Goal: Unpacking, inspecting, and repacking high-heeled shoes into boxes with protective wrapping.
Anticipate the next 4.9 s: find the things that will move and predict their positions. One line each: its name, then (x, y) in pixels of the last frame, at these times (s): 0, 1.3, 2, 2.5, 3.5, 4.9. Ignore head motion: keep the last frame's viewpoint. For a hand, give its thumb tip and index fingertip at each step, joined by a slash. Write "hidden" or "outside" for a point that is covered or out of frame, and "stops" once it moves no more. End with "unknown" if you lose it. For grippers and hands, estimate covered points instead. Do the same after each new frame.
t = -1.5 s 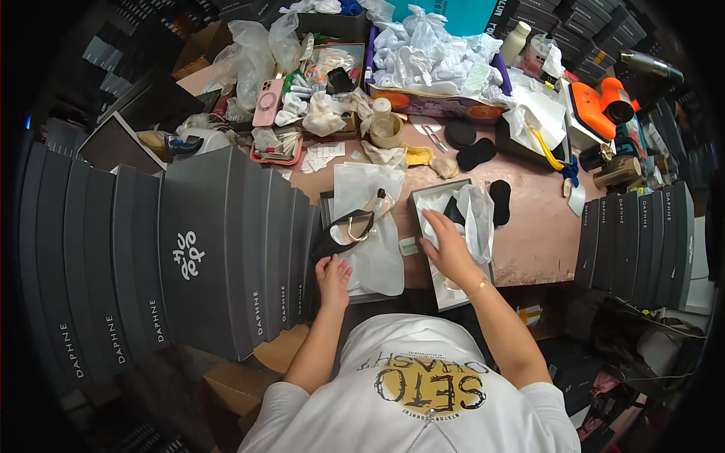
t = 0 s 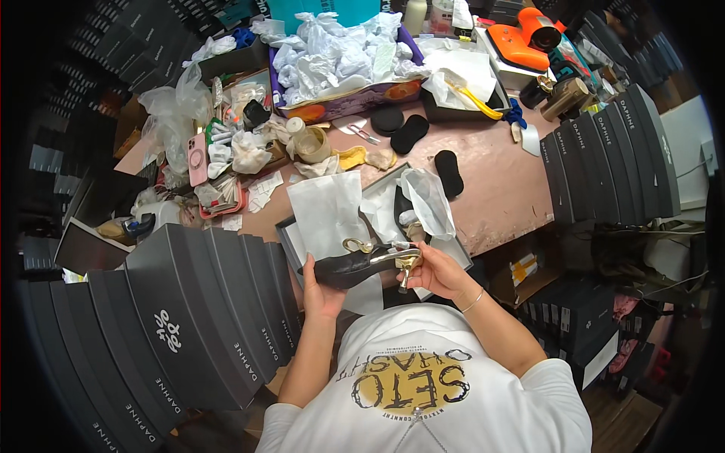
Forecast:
black slingback shoe with gold heel: (362, 265) (356, 261) (359, 276) (382, 291) (381, 282) (369, 298)
small off-white wiping cloth: (316, 169) (316, 169) (316, 169) (316, 169) (316, 169) (409, 282)
left hand: (307, 254)/(329, 256) (301, 254)/(327, 251) (327, 274)/(287, 245) (393, 300)/(393, 254) (403, 278)/(391, 245) (386, 291)/(376, 272)
right hand: (423, 242)/(400, 249) (418, 235)/(394, 249) (395, 249)/(385, 255) (394, 285)/(388, 268) (429, 207)/(423, 213) (417, 267)/(403, 250)

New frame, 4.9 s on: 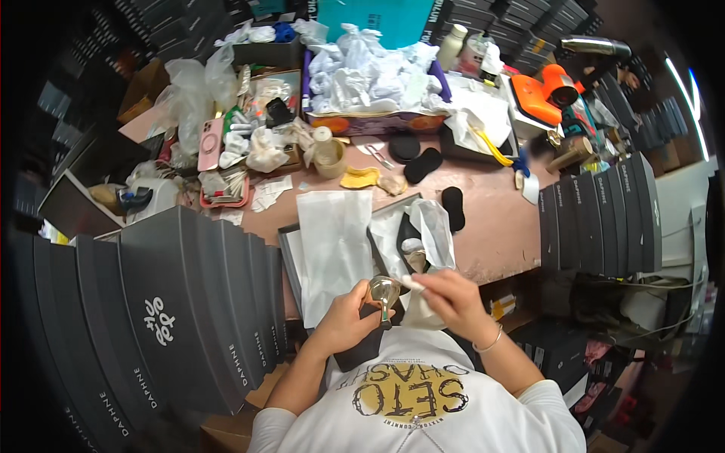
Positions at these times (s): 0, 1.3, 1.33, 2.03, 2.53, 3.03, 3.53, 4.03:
black slingback shoe with gold heel: (372, 317) (361, 304) (360, 301) (359, 313) (363, 327) (357, 318) (355, 318) (364, 308)
small off-white wiping cloth: (419, 307) (408, 245) (403, 240) (391, 276) (401, 303) (410, 285) (375, 279) hidden
left hand: (390, 313)/(382, 293) (377, 293)/(365, 278) (375, 290)/(362, 275) (373, 306)/(359, 295) (380, 316)/(373, 300) (375, 305)/(369, 285) (352, 302)/(352, 267) (371, 305)/(365, 261)
right hand: (425, 294)/(416, 277) (415, 212)/(407, 214) (408, 212)/(401, 212) (386, 267)/(387, 261) (387, 291)/(389, 285) (403, 260)/(401, 255) (367, 304)/(348, 283) (378, 246)/(359, 222)

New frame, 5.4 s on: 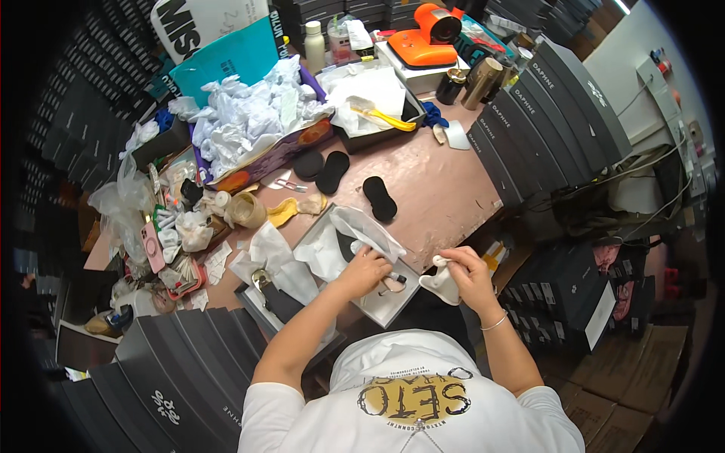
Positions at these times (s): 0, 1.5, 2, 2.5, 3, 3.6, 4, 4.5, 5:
black slingback shoe with gold heel: (365, 258) (323, 320) (325, 331) (353, 357) (332, 293) (413, 271) (394, 265) (397, 276) (432, 228)
white protective shoe bag: (362, 232) (362, 232) (362, 232) (362, 232) (362, 232) (361, 253) (341, 224) (367, 210) (433, 228)
small off-white wiping cloth: (442, 282) (406, 163) (410, 153) stops
left hand: (378, 279)/(389, 266) (308, 281)/(330, 277) (314, 293)/(338, 287) (360, 315)/(373, 314) (272, 291)/(297, 271) (345, 220)/(334, 203) (350, 230)/(355, 219) (356, 248)/(361, 235) (455, 314)/(469, 298)
right hand: (451, 263)/(442, 254) (403, 163)/(395, 144) (338, 294)/(325, 254) (362, 316)/(356, 311) (385, 263)/(377, 270) (425, 294)/(405, 275) (408, 259)/(383, 255) (410, 260)/(389, 274) (434, 210)/(419, 203)

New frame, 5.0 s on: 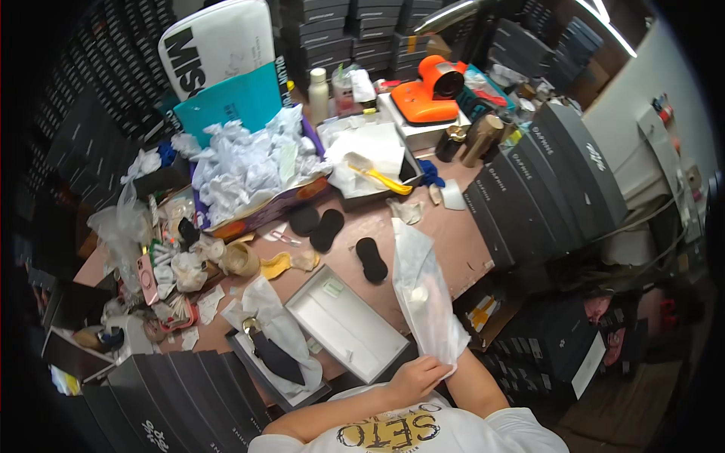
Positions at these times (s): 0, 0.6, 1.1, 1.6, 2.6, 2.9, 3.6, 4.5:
black slingback shoe with gold heel: (273, 353) (285, 346) (308, 392) (330, 347) (330, 378) (321, 377) (306, 329) (438, 336)
black slingback shoe with gold heel: (424, 294) (417, 265) stops
white protective shoe bag: (275, 320) (275, 320) (275, 320) (268, 324) (264, 354) (280, 347) (317, 334) (438, 331)
white protective shoe bag: (425, 294) (418, 261) stops
left hand: (439, 378)/(453, 364) (283, 342)/(268, 341) (314, 389)/(299, 371) (248, 297)/(246, 300) (298, 385)/(289, 353) (314, 401)/(305, 368) (392, 412)/(402, 393) (363, 343)/(377, 322)
right hand: (426, 278)/(412, 269) (399, 334)/(396, 323) (344, 394)/(315, 367) (376, 371)/(352, 347) (349, 369)/(341, 380) (319, 357)/(312, 343) (324, 310)/(304, 301) (449, 338)/(447, 321)

